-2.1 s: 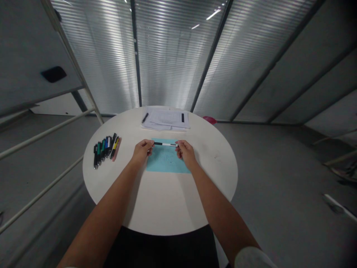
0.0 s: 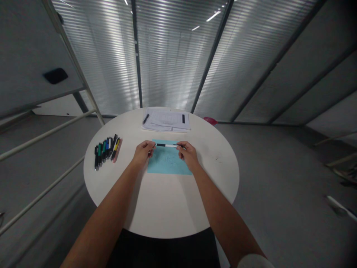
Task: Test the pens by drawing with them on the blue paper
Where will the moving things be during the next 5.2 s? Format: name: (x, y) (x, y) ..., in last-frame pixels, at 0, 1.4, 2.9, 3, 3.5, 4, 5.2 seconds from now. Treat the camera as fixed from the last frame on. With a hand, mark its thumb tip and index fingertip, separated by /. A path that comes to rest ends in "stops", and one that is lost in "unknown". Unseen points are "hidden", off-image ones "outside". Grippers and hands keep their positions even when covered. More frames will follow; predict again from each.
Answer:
white pen with black grip: (168, 146) (175, 147) (180, 145) (181, 145) (180, 146) (181, 146) (178, 144)
left hand: (155, 143)/(154, 146) (155, 152)/(156, 146) (150, 142)/(148, 142) (149, 142)/(148, 142) (151, 143)/(150, 143) (152, 143)/(151, 144) (155, 144)/(154, 145)
right hand: (178, 147)/(178, 145) (186, 145)/(185, 144) (191, 143)/(190, 143) (191, 143)/(190, 144) (188, 141)/(188, 142) (187, 142)/(187, 142) (184, 149)/(182, 148)

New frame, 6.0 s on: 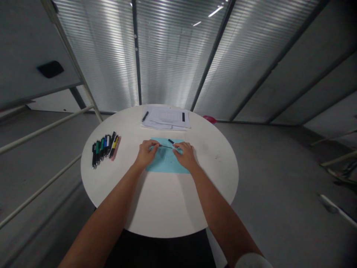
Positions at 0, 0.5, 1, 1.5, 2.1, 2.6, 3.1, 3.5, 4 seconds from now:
thin black ink refill: (166, 147) (166, 146) (166, 147) (172, 142) (168, 148) stops
left hand: (160, 146)/(160, 146) (157, 144)/(158, 145) (157, 144)/(158, 145) (156, 146)/(158, 145) (159, 151)/(162, 147) (151, 151)/(153, 148) (155, 150)/(156, 147) (151, 153)/(154, 145) (147, 149)/(149, 146)
right hand: (175, 149)/(174, 147) (174, 148)/(173, 149) (173, 151)/(173, 148) (176, 147)/(175, 147) (175, 151)/(174, 149) (180, 146)/(177, 146) (181, 146)/(178, 145) (194, 145)/(192, 143) (192, 147)/(190, 147)

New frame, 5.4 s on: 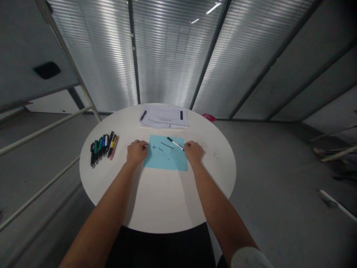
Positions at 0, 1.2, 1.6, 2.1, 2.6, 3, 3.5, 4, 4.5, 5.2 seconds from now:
white pen with black grip: (176, 144) (176, 142) (179, 142) (181, 138) (180, 142) (178, 142) (174, 147) (173, 147) (175, 146) (179, 141)
left hand: (145, 148)/(148, 145) (145, 148)/(148, 145) (145, 148)/(148, 145) (145, 148)/(148, 145) (146, 148)/(148, 145) (146, 148)/(148, 145) (146, 148)/(148, 145) (146, 148)/(148, 145) (146, 148)/(148, 145) (147, 139)/(150, 138)
right hand: (188, 145)/(186, 146) (178, 148)/(175, 145) (183, 146)/(179, 143) (184, 144)/(181, 136) (178, 144)/(176, 138) (176, 142)/(175, 145) (171, 147)/(169, 145) (170, 148)/(170, 147) (174, 147)/(172, 145) (176, 141)/(177, 139)

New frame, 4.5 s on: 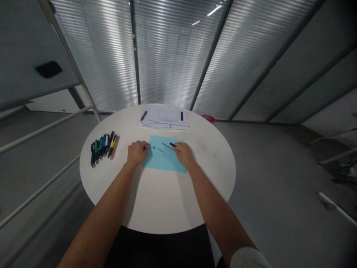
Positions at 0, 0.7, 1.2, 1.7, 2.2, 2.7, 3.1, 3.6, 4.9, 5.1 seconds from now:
white pen with black grip: (175, 147) (179, 142) (171, 141) (172, 143) (168, 145) (168, 146) (168, 145) (169, 144) (183, 142) (185, 142)
left hand: (146, 148)/(149, 145) (147, 140)/(151, 138) (165, 142)/(166, 142) (162, 141)/(162, 142) (160, 140)/(160, 142) (162, 142)/(162, 143) (163, 142)/(162, 139) (164, 142)/(163, 140) (148, 141)/(148, 139) (148, 141)/(149, 139)
right hand: (174, 147)/(172, 146) (177, 142)/(178, 140) (165, 143)/(169, 140) (168, 143)/(169, 144) (166, 145)/(161, 142) (165, 146)/(161, 143) (165, 145)/(163, 144) (167, 143)/(165, 141) unknown

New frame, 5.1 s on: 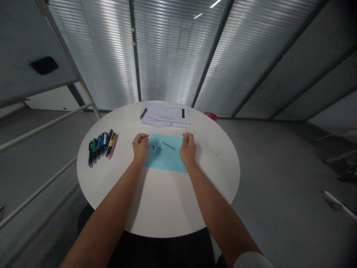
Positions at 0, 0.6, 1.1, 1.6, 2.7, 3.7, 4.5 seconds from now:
white pen with black grip: (187, 140) (179, 147) (176, 142) (174, 144) (170, 145) (173, 141) (177, 140)
thin black ink refill: (168, 145) (169, 145) (166, 137) (160, 138) (151, 133) (163, 133) hidden
left hand: (148, 139)/(148, 137) (148, 139)/(149, 138) (153, 140)/(156, 139) (164, 142)/(164, 145) (157, 135)/(157, 137) (162, 140)/(164, 141) (160, 149)/(161, 147)
right hand: (186, 135)/(182, 136) (174, 147)/(173, 145) (173, 142)/(170, 140) (167, 143)/(167, 143) (166, 143)/(162, 138) (170, 141)/(167, 137) (173, 138)/(171, 136)

